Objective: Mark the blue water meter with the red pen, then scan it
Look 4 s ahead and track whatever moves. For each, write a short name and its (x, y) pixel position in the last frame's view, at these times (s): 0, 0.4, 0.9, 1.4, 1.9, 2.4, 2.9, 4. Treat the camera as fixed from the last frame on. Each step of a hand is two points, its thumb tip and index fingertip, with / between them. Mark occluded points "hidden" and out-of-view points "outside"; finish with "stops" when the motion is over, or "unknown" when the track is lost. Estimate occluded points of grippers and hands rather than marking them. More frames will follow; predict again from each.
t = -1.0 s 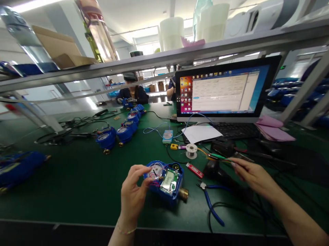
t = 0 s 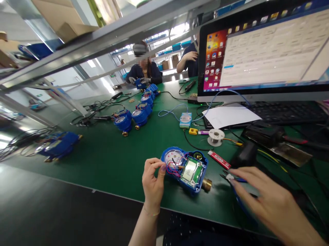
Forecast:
red pen-like lighter: (220, 160) (220, 160) (216, 157) (203, 137) (189, 144) (201, 142) (195, 149) (194, 143)
left hand: (163, 165)/(164, 165) (169, 157)/(168, 151) (195, 188)/(168, 170) (182, 193)/(152, 158) (170, 163)/(169, 148) (182, 161)/(183, 164) (177, 159)/(178, 164) (179, 158)/(180, 163)
right hand: (238, 184)/(232, 172) (229, 172)/(229, 171) (220, 157)/(220, 161) (195, 141)/(194, 143) (176, 152)/(177, 155) (182, 148)/(191, 146) (183, 156)/(184, 157) (182, 155)/(184, 155)

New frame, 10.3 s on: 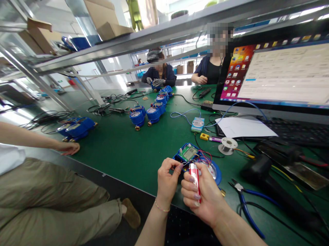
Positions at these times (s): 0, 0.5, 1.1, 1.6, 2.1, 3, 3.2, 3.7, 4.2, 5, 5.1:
blue water meter with open circuit board: (198, 163) (198, 161) (198, 162) (198, 162) (198, 162) (198, 162) (198, 162) (198, 163) (199, 163) (199, 170) (199, 170)
red pen-like lighter: (195, 182) (194, 182) (194, 183) (194, 183) (193, 183) (194, 182) (193, 182) (193, 184) (193, 184) (208, 159) (208, 159)
left hand: (181, 164)/(181, 169) (181, 164)/(181, 169) (181, 164)/(181, 170) (180, 164)/(180, 170) (181, 164)/(180, 170) (181, 164)/(180, 170) (181, 165)/(180, 170) (181, 164)/(180, 170) (181, 164)/(180, 170) (188, 165)/(188, 165) (189, 165)/(189, 164)
right hand: (192, 166)/(194, 180) (190, 167)/(192, 178) (192, 168)/(192, 178) (192, 166)/(192, 178) (191, 167)/(192, 178) (193, 165)/(193, 180) (192, 168)/(192, 179) (189, 168)/(190, 181) (189, 169)/(191, 180) (196, 161)/(196, 164) (196, 160)/(195, 165)

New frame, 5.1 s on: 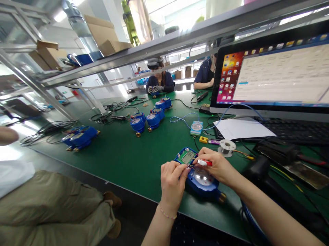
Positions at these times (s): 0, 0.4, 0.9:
red pen-like lighter: (205, 163) (205, 164) (214, 169)
left hand: (187, 169)/(188, 168) (188, 168)/(190, 171) (196, 193)/(180, 179)
right hand: (194, 163)/(194, 168) (196, 161)/(195, 167) (210, 167)/(201, 170)

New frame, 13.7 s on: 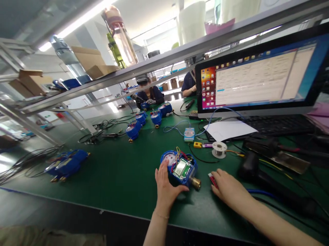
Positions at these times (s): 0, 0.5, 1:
red pen-like lighter: (213, 181) (219, 185) (219, 185)
left hand: (187, 186)/(167, 161) (188, 178)/(169, 163) (188, 190)/(183, 183)
right hand: (214, 184)/(212, 179) (221, 171)/(217, 166) (280, 166)/(284, 171)

